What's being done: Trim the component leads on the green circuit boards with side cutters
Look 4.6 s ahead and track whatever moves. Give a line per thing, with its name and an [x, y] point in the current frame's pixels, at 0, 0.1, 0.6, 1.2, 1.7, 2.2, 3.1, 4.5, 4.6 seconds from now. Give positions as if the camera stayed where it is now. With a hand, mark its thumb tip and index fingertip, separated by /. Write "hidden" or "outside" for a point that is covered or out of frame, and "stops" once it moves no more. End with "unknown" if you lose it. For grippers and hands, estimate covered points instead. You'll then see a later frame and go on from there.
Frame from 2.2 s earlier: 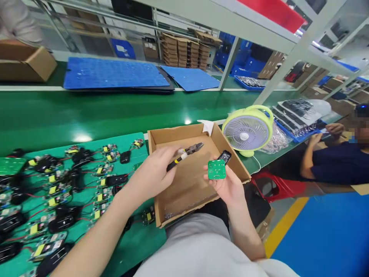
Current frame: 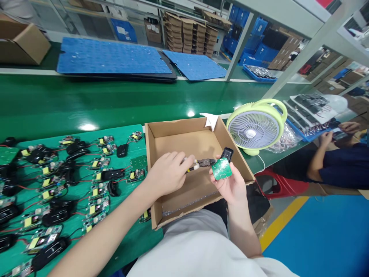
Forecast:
green circuit board with black plug housing: [221, 168] [221, 168] [219, 169] [217, 171] [216, 170] [215, 172] [213, 170] [218, 168] [218, 168]
right hand: [226, 161]/[217, 158] [225, 160]/[216, 158] [223, 162]/[215, 158] [223, 165]/[212, 159] [222, 165]/[212, 159] [222, 167]/[214, 163] [220, 166]/[214, 161] [228, 165]/[216, 163] [225, 164]/[215, 162]

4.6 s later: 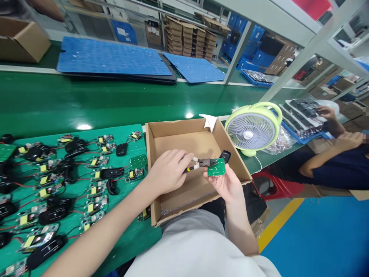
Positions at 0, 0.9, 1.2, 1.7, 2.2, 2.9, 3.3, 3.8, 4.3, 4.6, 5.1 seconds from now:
left hand: [180, 167]/[192, 158] [179, 167]/[192, 158] [179, 164]/[190, 160] [177, 161]/[185, 165] [181, 161]/[188, 158] [182, 162]/[185, 162] [183, 167]/[187, 164] [182, 167]/[186, 164] [185, 166]/[184, 168] [186, 165]/[183, 169] [186, 169]/[188, 166]
right hand: [223, 163]/[213, 161] [220, 170]/[217, 156] [221, 171]/[218, 156] [219, 170]/[217, 161] [220, 168]/[217, 158] [220, 169]/[219, 159] [219, 169]/[220, 156] [219, 169]/[220, 157] [217, 170]/[220, 161] [216, 172]/[220, 161] [219, 169]/[221, 159]

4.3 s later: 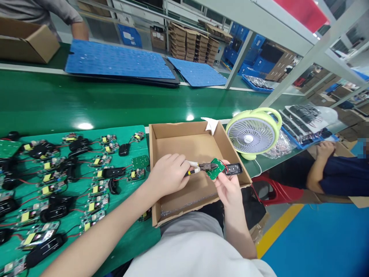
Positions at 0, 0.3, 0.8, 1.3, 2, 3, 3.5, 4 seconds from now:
side cutters with taped handles: [197, 168] [197, 169] [198, 165] [197, 161] [174, 160] [177, 163] [175, 162] [164, 161]
green circuit board with black plug housing: [215, 169] [215, 171] [215, 169] [223, 165] [217, 211] outside outside [179, 272]
left hand: [187, 168]/[185, 170] [188, 166]/[184, 170] [187, 171]/[189, 168] [196, 174]/[198, 171] [153, 155]/[174, 155] [153, 159]/[176, 160] [154, 158]/[176, 160] [145, 159]/[164, 160]
right hand: [218, 172]/[221, 163] [217, 174]/[221, 163] [220, 172]/[222, 162] [227, 167]/[229, 157] [223, 218]/[214, 199] outside outside outside/[170, 274]

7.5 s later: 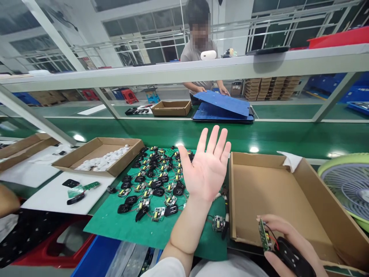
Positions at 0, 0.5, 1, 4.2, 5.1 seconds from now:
green circuit board with black plug housing: [265, 236] [246, 258] [223, 246] hidden hidden
green circuit board with black plug housing: hidden hidden hidden [115, 217] [187, 194]
left hand: [180, 143]/[203, 126] [201, 147]/[226, 128] [222, 154]/[243, 139] [119, 212]/[111, 207] [195, 201]/[185, 184]
right hand: [267, 245]/[264, 227] [262, 267]/[245, 264] [224, 258]/[221, 241] unknown

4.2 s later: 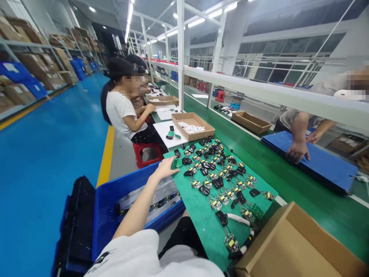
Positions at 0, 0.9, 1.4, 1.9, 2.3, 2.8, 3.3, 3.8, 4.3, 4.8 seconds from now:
green circuit board with black plug housing: [177, 163] [240, 191] [289, 245] [288, 252] [288, 255] [286, 255] [288, 253] [286, 249] [279, 249] [277, 251]
left hand: [180, 162]/[179, 156] [247, 201]/[240, 183] [301, 268]/[290, 239] [297, 276]/[288, 246] outside/[287, 249] [290, 272]/[285, 248] outside/[289, 248] [293, 273]/[288, 241] [286, 270]/[282, 239] [281, 274]/[281, 239]

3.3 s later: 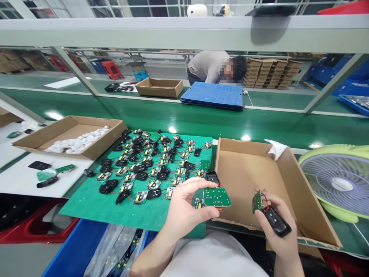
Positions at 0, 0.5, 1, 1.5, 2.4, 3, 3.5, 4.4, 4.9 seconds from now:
green circuit board with black plug housing: [258, 202] [257, 202] [259, 203] [273, 202] [248, 216] [241, 240] [257, 225] [262, 222] [262, 222]
green circuit board with black plug housing: [217, 197] [214, 196] [212, 198] [213, 199] [221, 206] [230, 207] [253, 196] [259, 194] [259, 194]
left hand: [225, 217]/[219, 187] [221, 214]/[216, 183] [218, 215]/[214, 185] [219, 217]/[214, 183] [226, 223]/[221, 189] [236, 229]/[231, 190] [187, 194]/[189, 181] [208, 199]/[205, 182] [204, 219]/[205, 185]
right hand: [255, 209]/[260, 199] [255, 209]/[259, 200] [257, 210]/[263, 200] [285, 203]/[271, 190] [247, 199]/[238, 194] [235, 222]/[231, 191] [253, 202]/[255, 187] [260, 200]/[261, 186] [260, 200]/[260, 186]

